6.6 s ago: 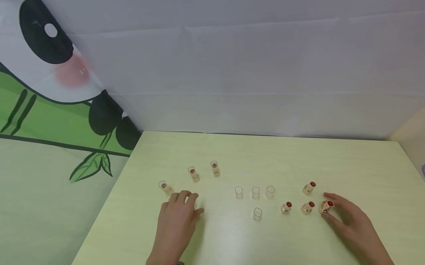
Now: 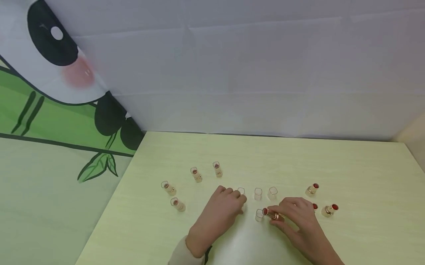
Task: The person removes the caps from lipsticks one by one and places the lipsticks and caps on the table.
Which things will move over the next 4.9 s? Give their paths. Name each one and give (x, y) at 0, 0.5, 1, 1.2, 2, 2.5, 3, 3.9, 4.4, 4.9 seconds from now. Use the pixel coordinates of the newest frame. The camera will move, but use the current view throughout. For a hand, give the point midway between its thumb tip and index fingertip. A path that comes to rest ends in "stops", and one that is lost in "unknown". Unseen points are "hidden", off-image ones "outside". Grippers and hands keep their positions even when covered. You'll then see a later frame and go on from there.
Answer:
gold lipstick tube with red tip: (273, 215) (290, 207) (304, 211) (322, 211) (339, 231) (341, 231) (342, 232) (346, 234) (355, 181) (355, 181)
rose-gold lipstick tube with red tip: (179, 205) (179, 205) (179, 205) (179, 205) hidden hidden hidden (180, 207) (196, 198) (227, 198)
clear lipstick cap: (175, 202) (175, 202) (175, 202) (175, 202) hidden hidden hidden hidden (188, 200) (215, 200)
left hand: (234, 208) (241, 204) (241, 205) (236, 199) (201, 201) (185, 200) (182, 205) (177, 206) (194, 200) (219, 201)
right hand: (263, 218) (276, 212) (292, 216) (307, 215) (326, 230) (332, 231) (330, 232) (327, 231) (340, 220) (331, 212)

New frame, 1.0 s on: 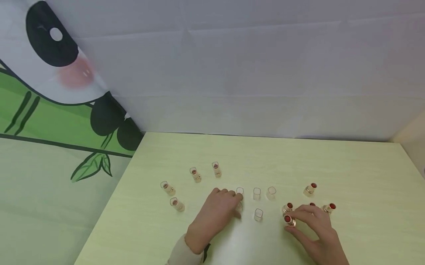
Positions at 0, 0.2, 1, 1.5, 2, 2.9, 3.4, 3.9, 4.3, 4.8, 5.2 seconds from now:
gold lipstick tube with red tip: (290, 220) (308, 221) (326, 240) (330, 240) (330, 241) (334, 243) (345, 191) stops
rose-gold lipstick tube with red tip: (179, 205) (179, 205) hidden hidden hidden (172, 209) (188, 202) (217, 203) (243, 191) (265, 187) (268, 192)
clear lipstick cap: (174, 202) (174, 202) hidden hidden hidden hidden (179, 203) (206, 205) (231, 195) (253, 190) (258, 194)
left hand: (232, 210) (228, 204) (192, 205) (176, 203) (174, 208) (169, 209) (185, 204) (209, 205) (234, 195) (256, 190) (260, 196)
right hand: (281, 223) (297, 223) (315, 238) (322, 239) (321, 240) (317, 239) (330, 228) (321, 220) (303, 198) (274, 187) (264, 192)

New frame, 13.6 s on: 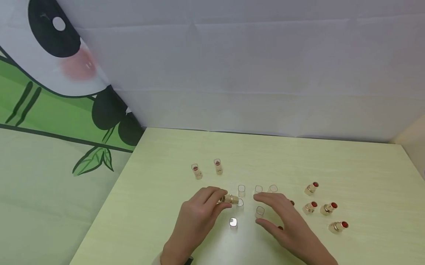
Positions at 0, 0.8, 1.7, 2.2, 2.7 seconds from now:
gold lipstick tube with red tip: (229, 199) (252, 212) (254, 215) (255, 216) (257, 218)
clear lipstick cap: (220, 199) (242, 212) (242, 211) (237, 209) (227, 201)
left hand: (223, 199) (245, 213) (243, 213) (236, 208) (223, 200)
right hand: (249, 210) (243, 212) (243, 217) (245, 218) (248, 220)

